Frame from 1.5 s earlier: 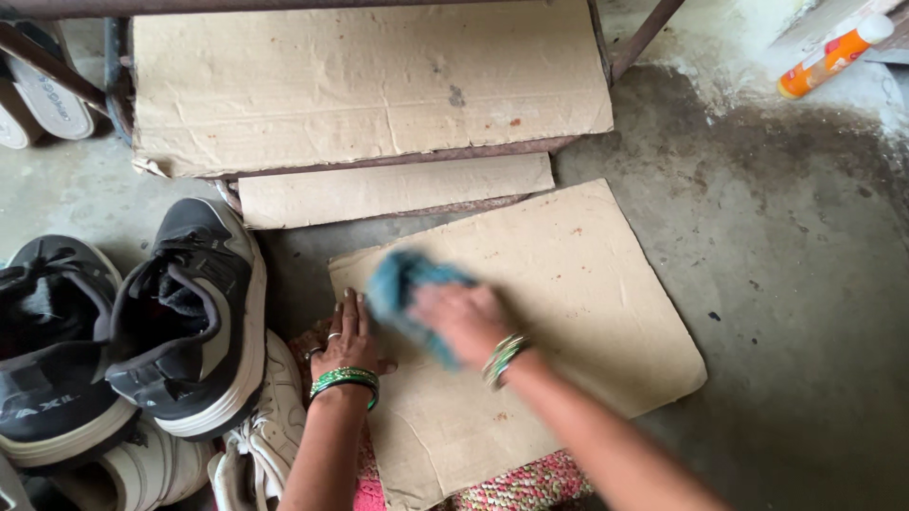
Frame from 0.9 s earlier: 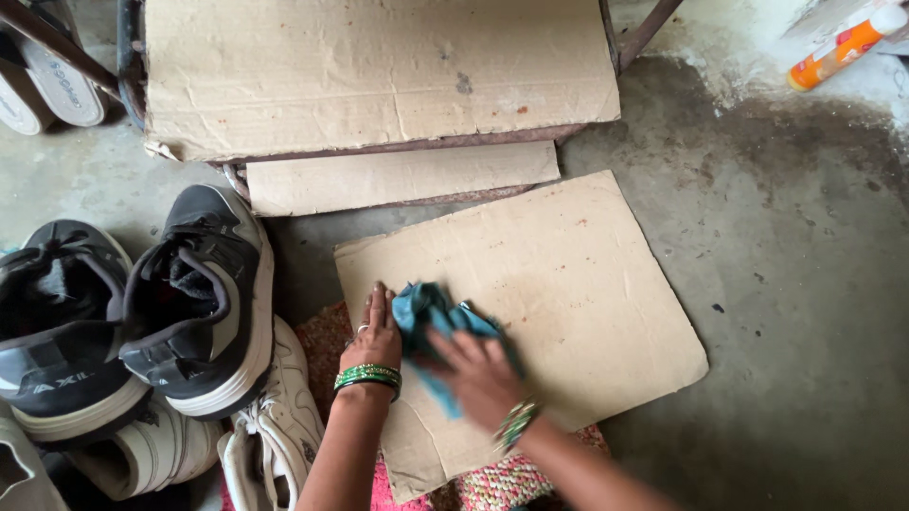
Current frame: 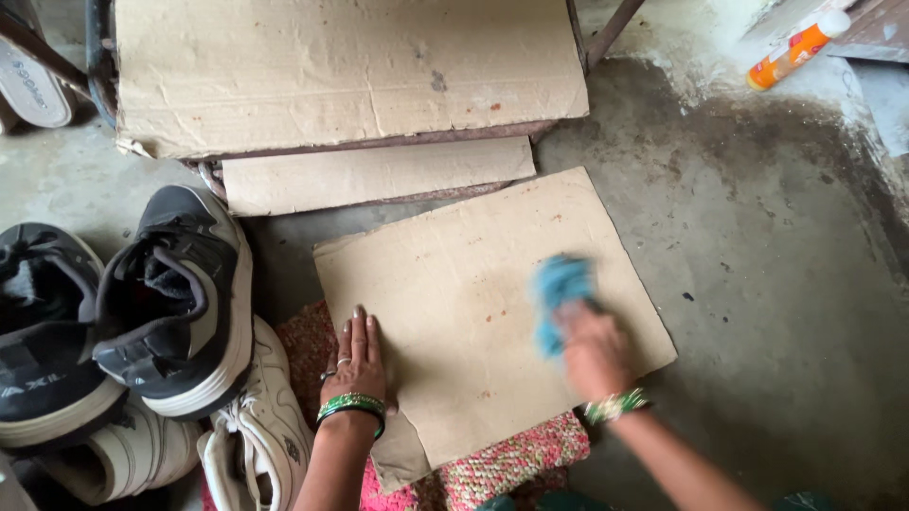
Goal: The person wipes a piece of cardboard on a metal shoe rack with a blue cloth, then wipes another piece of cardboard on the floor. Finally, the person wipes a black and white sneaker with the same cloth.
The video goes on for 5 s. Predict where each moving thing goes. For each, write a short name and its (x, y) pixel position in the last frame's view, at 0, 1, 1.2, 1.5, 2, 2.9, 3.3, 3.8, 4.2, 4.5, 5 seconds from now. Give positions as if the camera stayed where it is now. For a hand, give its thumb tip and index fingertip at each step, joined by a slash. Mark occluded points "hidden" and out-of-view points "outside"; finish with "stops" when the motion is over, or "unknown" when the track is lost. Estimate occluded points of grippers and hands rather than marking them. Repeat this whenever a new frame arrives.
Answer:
blue cloth: (562, 298) (490, 358) (605, 294) (522, 282) (615, 225) (432, 284) (618, 240) (532, 294) (455, 408) (585, 320) (655, 320)
cardboard sheet with round stain: (490, 315) (493, 305) (493, 300) (488, 308) (485, 310) (495, 314) (483, 313) (483, 315) (481, 311) (480, 318) (465, 316)
left hand: (393, 417)/(367, 316) (462, 414)/(432, 314) (466, 404)/(432, 311) (462, 363)/(429, 278) (435, 353)/(392, 273) (407, 346)/(364, 266) (412, 342)/(361, 272) (411, 344)/(364, 284) (408, 340)/(369, 286) (408, 340)/(368, 289) (369, 333)/(320, 327)
right hand: (564, 343)/(553, 323) (530, 376)/(493, 360) (606, 321)/(604, 308) (539, 321)/(519, 297) (593, 244)/(596, 224) (445, 306)/(433, 293) (594, 258)/(596, 241) (541, 329)/(535, 317) (468, 412)/(444, 398) (600, 359)/(579, 329) (620, 386)/(616, 333)

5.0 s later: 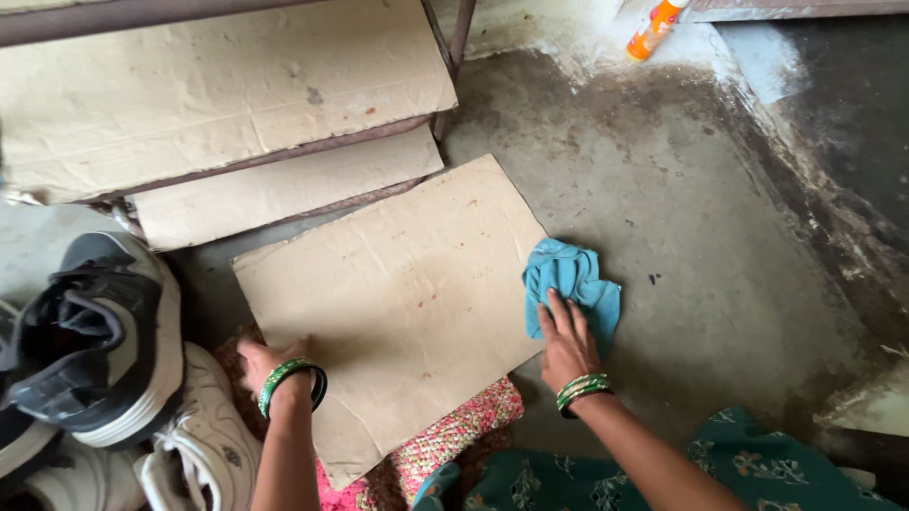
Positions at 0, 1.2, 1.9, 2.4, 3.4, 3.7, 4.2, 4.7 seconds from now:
blue cloth: (571, 287) hidden (519, 238) stops
cardboard sheet with round stain: (401, 309) (330, 366) hidden hidden hidden hidden hidden hidden
left hand: (307, 338)/(258, 340) (299, 359)/(326, 328) unknown
right hand: (549, 351)/(538, 303) (541, 290)/(548, 240) unknown

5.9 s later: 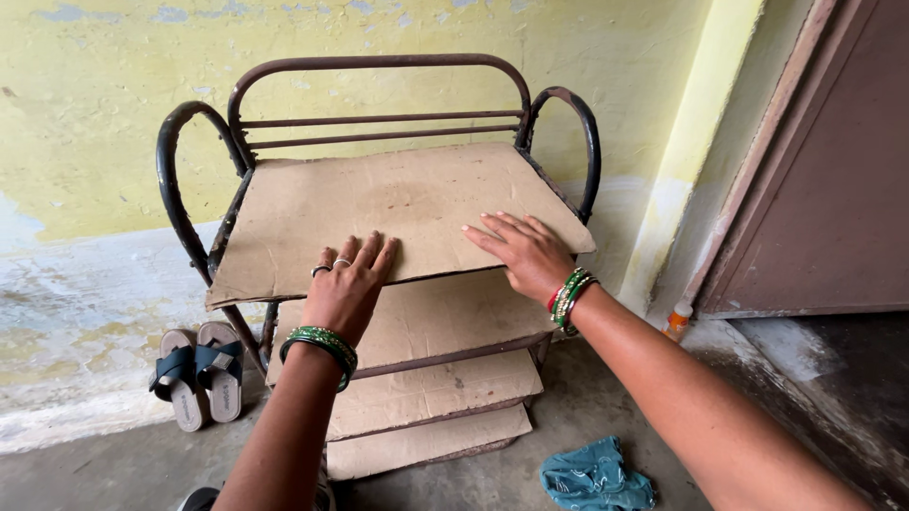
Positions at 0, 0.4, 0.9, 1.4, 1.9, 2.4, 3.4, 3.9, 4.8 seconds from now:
left hand: (367, 276)/(389, 237) (403, 285)/(400, 243) (383, 214)/(365, 185) (318, 243)/(288, 219) (353, 244)/(350, 214) (396, 344)/(397, 325) (409, 345)/(402, 316) (412, 404)/(409, 364) (383, 422)/(370, 380)
right hand: (512, 261)/(466, 229) (481, 274)/(476, 227) (452, 207)/(470, 168) (519, 212)/(542, 192) (468, 229)/(484, 202) (419, 330)/(417, 319) (477, 334)/(479, 307) (463, 382)/(453, 349) (499, 397)/(497, 359)

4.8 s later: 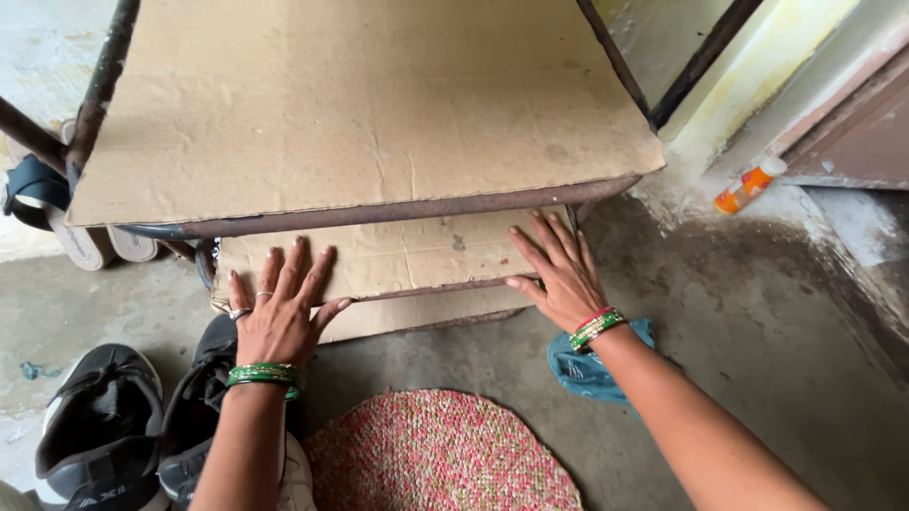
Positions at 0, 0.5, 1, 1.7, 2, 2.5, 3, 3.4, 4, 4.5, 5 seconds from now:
blue cloth: (596, 366) (596, 366) (596, 366) (596, 366) (596, 366) (596, 366) (596, 366) (596, 366) (596, 366) (594, 355) (526, 429)
plain cardboard sheet: (419, 311) (419, 311) (419, 311) (408, 322) (405, 320) (407, 321) (400, 321) (401, 322) (413, 313) stops
left hand: (349, 302)/(328, 244) (377, 305)/(358, 249) (350, 370)/(364, 335) (352, 376)/(363, 345) (358, 370)/(365, 337) (380, 369)/(404, 328) (371, 377)/(403, 335) (372, 377)/(402, 336) (470, 363)/(479, 324) (535, 375)/(536, 335) (497, 361)/(478, 339)
right hand: (511, 278)/(514, 227) (448, 293)/(449, 242) (513, 327)/(510, 308) (535, 300)/(540, 293) (535, 307)/(541, 302) (446, 341)/(441, 311) (495, 326)/(477, 302) (489, 338)/(478, 304) (508, 350)/(519, 306) (603, 347)/(593, 331) (545, 361)/(538, 348)

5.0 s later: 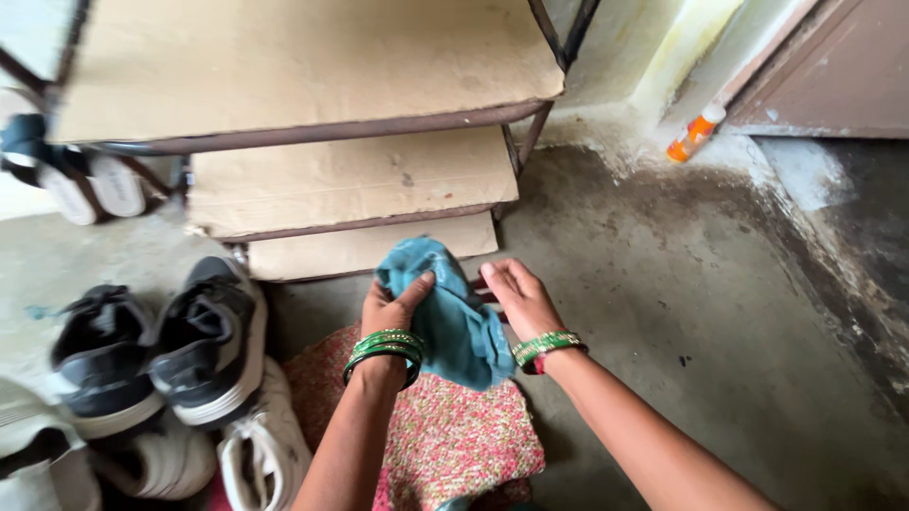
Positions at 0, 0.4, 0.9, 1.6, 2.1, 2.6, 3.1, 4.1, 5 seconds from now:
blue cloth: (443, 315) (398, 350) (380, 386) (350, 339) (350, 378) (329, 352) (325, 355) (320, 345) (345, 346)
left hand: (430, 275)/(419, 262) (328, 297)/(341, 298) (318, 371)/(300, 332) (281, 311)/(303, 300) (314, 352)/(336, 341) (305, 341)/(322, 326) (276, 331)/(297, 321) (274, 356)/(250, 285) (318, 343)/(327, 333)
right hand: (477, 279)/(475, 272) (432, 278)/(417, 281) (385, 270)/(377, 279) (419, 291)/(410, 287) (400, 361)/(384, 330) (365, 324)/(355, 293) (373, 329)/(374, 288) (367, 342)/(355, 281) (349, 284)/(351, 297)

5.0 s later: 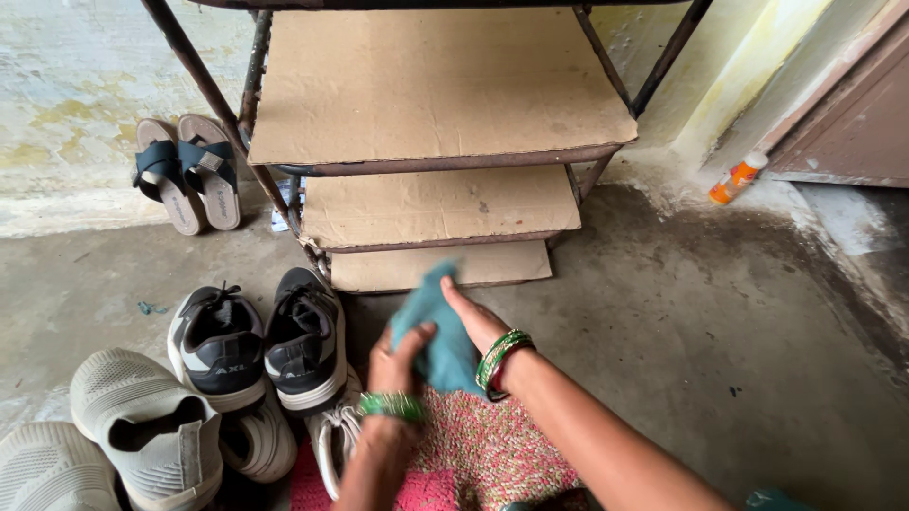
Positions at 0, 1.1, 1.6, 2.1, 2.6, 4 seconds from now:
blue cloth: (440, 334) (434, 346) (459, 332) (535, 345) (476, 311) (469, 288)
black and white sneaker: (305, 338) (302, 310) (357, 338) (483, 356) (487, 362) (480, 332)
left hand: (424, 327)/(426, 321) (329, 328)/(316, 318) (374, 335)/(371, 330) (446, 396)/(452, 384) (452, 335)/(452, 371) (480, 372)/(480, 382)
right hand: (450, 280)/(443, 295) (424, 327)/(426, 310) (454, 308)/(453, 294) (531, 317)/(540, 313) (489, 322)/(488, 301) (490, 309)/(477, 291)

